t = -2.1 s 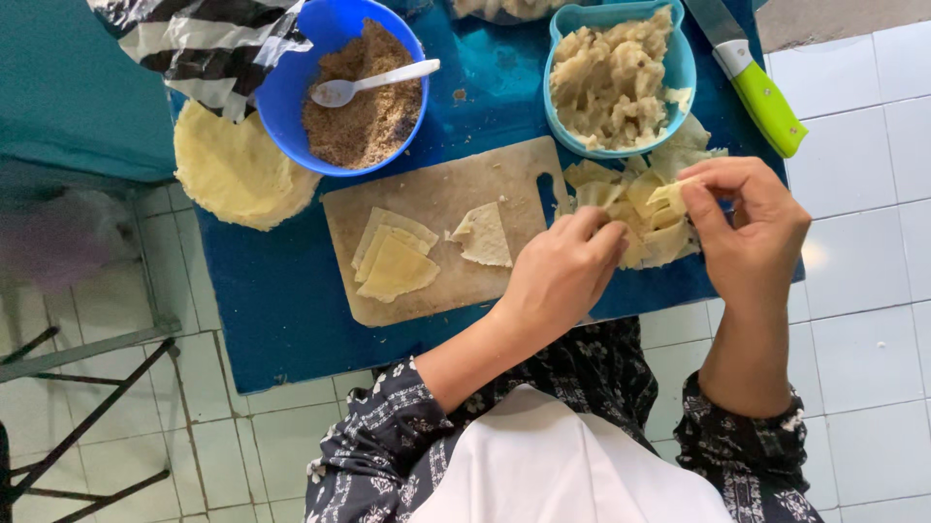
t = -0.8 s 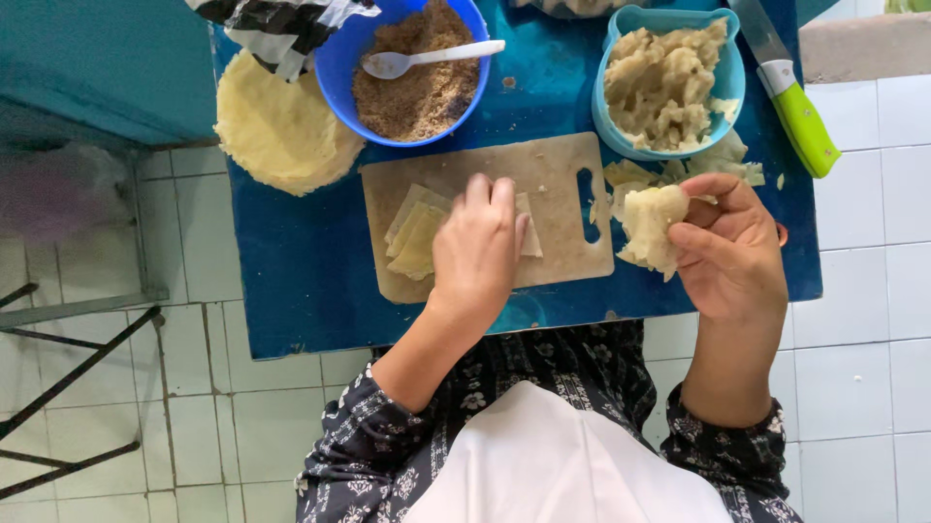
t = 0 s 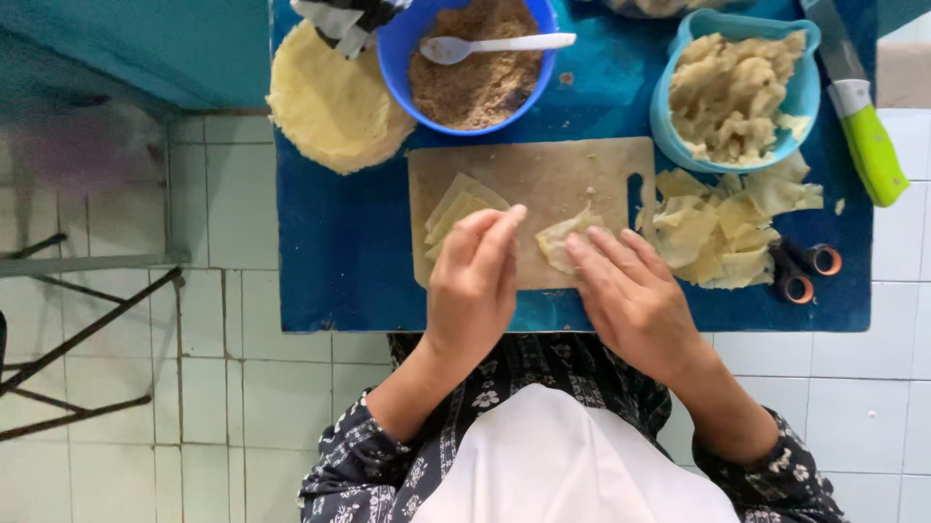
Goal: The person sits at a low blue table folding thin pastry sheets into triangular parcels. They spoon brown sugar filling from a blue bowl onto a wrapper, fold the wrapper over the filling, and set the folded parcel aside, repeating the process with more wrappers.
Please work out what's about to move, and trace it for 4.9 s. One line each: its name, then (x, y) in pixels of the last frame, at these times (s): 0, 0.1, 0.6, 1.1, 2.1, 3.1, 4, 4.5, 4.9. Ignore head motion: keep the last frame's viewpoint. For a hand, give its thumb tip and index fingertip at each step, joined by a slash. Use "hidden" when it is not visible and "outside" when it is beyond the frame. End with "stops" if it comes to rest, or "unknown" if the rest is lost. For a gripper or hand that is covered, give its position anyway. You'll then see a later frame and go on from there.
torn pale pastry sheet: (570, 241) (576, 250) (582, 256) (575, 252) (564, 224) (581, 237) (592, 237) stops
left hand: (508, 247)/(518, 209) (531, 264)/(550, 229) (540, 287)/(553, 258) (547, 271)/(554, 249) (546, 248)/(562, 231) (561, 274)/(567, 245) (580, 295)/(583, 243) (582, 296)/(587, 242) (558, 253)/(555, 218)
right hand: (585, 283)/(572, 251) (605, 285)/(594, 258) (623, 274)/(626, 262) (599, 275)/(601, 265) (595, 232)/(590, 203) (610, 232)/(611, 218) (623, 235)/(591, 208) (646, 234)/(605, 202) (725, 208)/(707, 176)

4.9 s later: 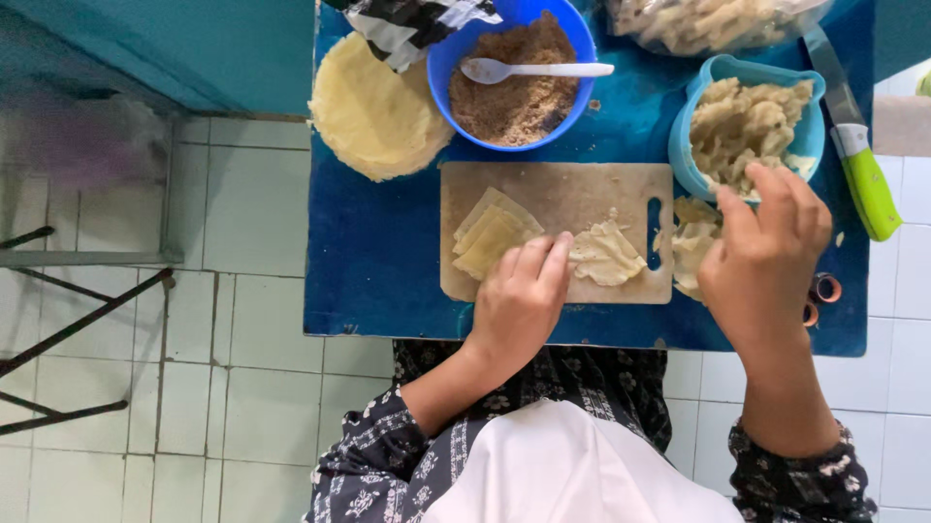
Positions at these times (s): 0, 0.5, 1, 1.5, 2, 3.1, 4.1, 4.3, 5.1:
white plastic spoon: (534, 70) (533, 59) (520, 89) (621, 140) (658, 291) (495, 46) stops
left hand: (570, 270)/(571, 235) (588, 256)/(590, 252) (591, 257)/(585, 245) (582, 261)/(579, 235) (564, 257)/(565, 234) (596, 269)/(600, 249) (581, 281)/(593, 257) (574, 289)/(587, 260) (577, 271)/(583, 262)
right hand: (732, 235)/(716, 204) (579, 45)/(583, 47) (561, 69)/(543, 75) (693, 123)/(666, 129) (684, 317)/(679, 304) (640, 160)/(647, 152) (628, 303)/(617, 272) (611, 273)/(614, 266) (604, 271)/(604, 253)

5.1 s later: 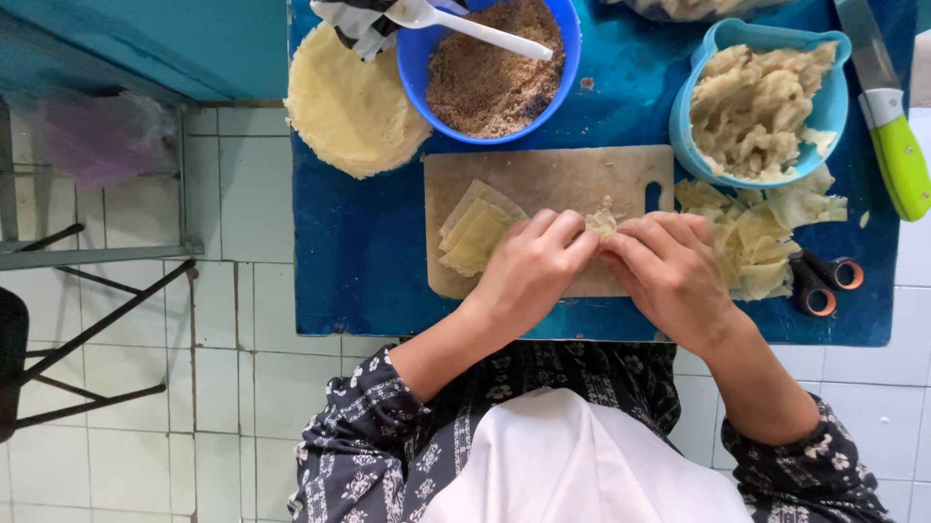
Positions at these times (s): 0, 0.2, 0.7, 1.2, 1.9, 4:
left hand: (579, 258)/(584, 249) (587, 244)/(584, 239) (580, 258)/(598, 235) (581, 241)/(591, 232) (592, 246)/(624, 211) (439, 238)/(393, 196)
right hand: (608, 257)/(607, 239) (607, 246)/(610, 239) (608, 241)/(615, 234) (604, 246)/(607, 232) (614, 253)/(619, 238) (842, 30)/(858, 33)

